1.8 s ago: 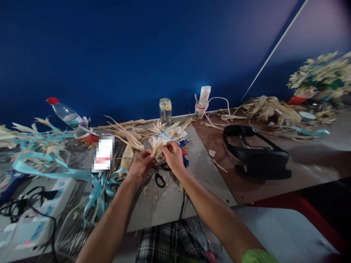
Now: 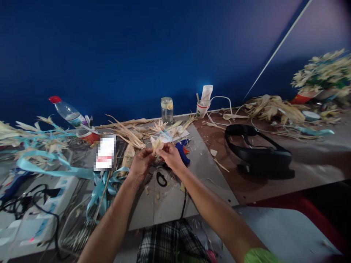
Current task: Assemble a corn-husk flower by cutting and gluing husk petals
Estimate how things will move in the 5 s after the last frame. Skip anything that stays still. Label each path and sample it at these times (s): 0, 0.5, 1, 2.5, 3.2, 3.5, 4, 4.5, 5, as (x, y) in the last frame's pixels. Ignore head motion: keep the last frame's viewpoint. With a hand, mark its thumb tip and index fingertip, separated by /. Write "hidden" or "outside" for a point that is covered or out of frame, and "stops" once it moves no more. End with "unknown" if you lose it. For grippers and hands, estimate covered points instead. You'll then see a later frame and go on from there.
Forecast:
corn-husk flower: (157, 146) (155, 145) (143, 142) (134, 142) (133, 141) (131, 141) (130, 141) (124, 142) (132, 142)
black-handled scissors: (161, 173) (161, 173) (161, 173) (157, 171) (158, 168) (159, 160) (164, 153) (166, 161) (151, 158)
left hand: (157, 154)/(154, 152) (156, 153)/(153, 151) (151, 150)/(148, 149) (143, 147)/(138, 149) (142, 147)/(137, 147) (140, 147)/(135, 147) (141, 146)/(135, 147) (133, 146)/(130, 148) (141, 146)/(137, 147)
right hand: (157, 150)/(161, 148) (155, 152)/(158, 150) (165, 149)/(164, 148) (162, 179)/(163, 167) (167, 170)/(165, 168) (165, 165)/(162, 160) (170, 158)/(167, 149) (168, 167)/(161, 163) (148, 165)/(148, 159)

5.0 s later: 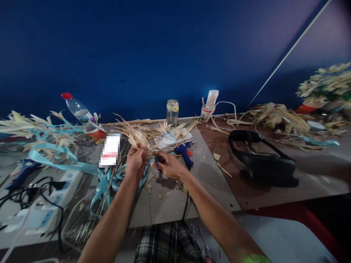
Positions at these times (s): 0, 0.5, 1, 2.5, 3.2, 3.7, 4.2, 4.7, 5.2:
corn-husk flower: (139, 140) (142, 141) (143, 141) (135, 140) (146, 143) (149, 146) (148, 144) (143, 143) hidden
left hand: (147, 145)/(142, 145) (150, 147)/(147, 147) (151, 147)/(148, 146) (146, 146)/(141, 144) (155, 149)/(152, 149) (159, 155)/(156, 154) (157, 151)/(154, 150) (154, 148)/(150, 149) unknown
right hand: (153, 164)/(152, 158) (153, 165)/(152, 161) (153, 165)/(151, 160) (157, 164)/(160, 160) (162, 150)/(161, 149) (171, 145)/(174, 150) (170, 149)/(169, 148) (165, 160)/(167, 159) (162, 165)/(165, 157)

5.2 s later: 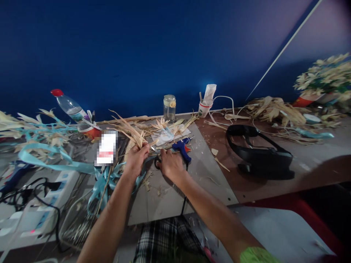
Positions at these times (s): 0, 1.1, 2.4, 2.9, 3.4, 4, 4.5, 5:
black-handled scissors: (158, 157) (165, 143) (165, 153) (165, 153) (165, 154) (157, 157) (153, 163) (152, 163)
right hand: (159, 162)/(163, 153) (165, 149)/(163, 144) (162, 160)/(159, 154) (162, 161)/(160, 157) (163, 161)/(160, 157) (158, 161)/(159, 155) (155, 162)/(157, 162) (156, 163)/(158, 160)

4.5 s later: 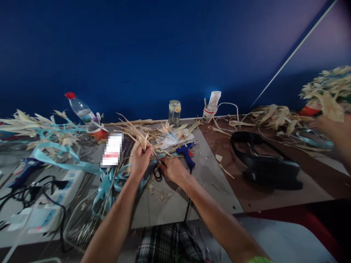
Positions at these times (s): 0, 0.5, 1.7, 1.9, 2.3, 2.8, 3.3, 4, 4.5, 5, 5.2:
corn-husk flower: (143, 141) (144, 142) (144, 141) (144, 142) (144, 142) (150, 145) (157, 146) (163, 145) stops
right hand: (160, 166)/(161, 165) (160, 166)/(162, 164) (159, 167)/(158, 165) (159, 164)/(157, 158) (158, 163)/(152, 159) (161, 155)/(159, 152) (170, 146)/(173, 152) stops

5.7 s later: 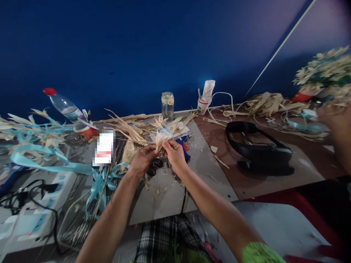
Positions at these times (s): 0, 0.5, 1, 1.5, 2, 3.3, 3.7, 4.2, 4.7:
corn-husk flower: (160, 141) (159, 141) (157, 141) (158, 143) (154, 139) (156, 141) (150, 139) (139, 136) (139, 138)
blue hot glue gun: (184, 146) (184, 146) (184, 146) (184, 146) (184, 146) (184, 146) (184, 146) (174, 144) (177, 147)
left hand: (160, 151)/(158, 149) (160, 152)/(156, 151) (158, 151)/(157, 150) (157, 153)/(157, 151) (156, 149)/(154, 142) (158, 151)/(154, 149) (153, 148)/(148, 146) (143, 144)/(139, 143) (143, 145)/(141, 144)
right hand: (163, 141)/(164, 150) (163, 141)/(165, 150) (166, 142)/(164, 141) (162, 146)/(160, 143) (166, 141)/(169, 145) (162, 143)/(165, 148) (166, 141)/(166, 145) (172, 145)/(175, 141) (180, 160)/(185, 150)

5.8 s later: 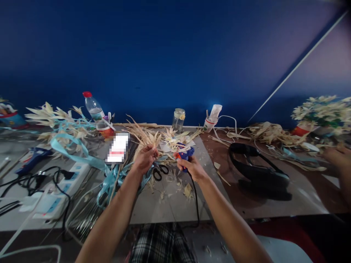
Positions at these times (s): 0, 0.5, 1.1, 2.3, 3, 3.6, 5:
right hand: (177, 160)/(175, 157) (173, 161)/(172, 161) (172, 162)/(173, 162) (173, 162)/(172, 161) (173, 162)/(173, 163) (174, 163)/(173, 165) (182, 155)/(182, 158)

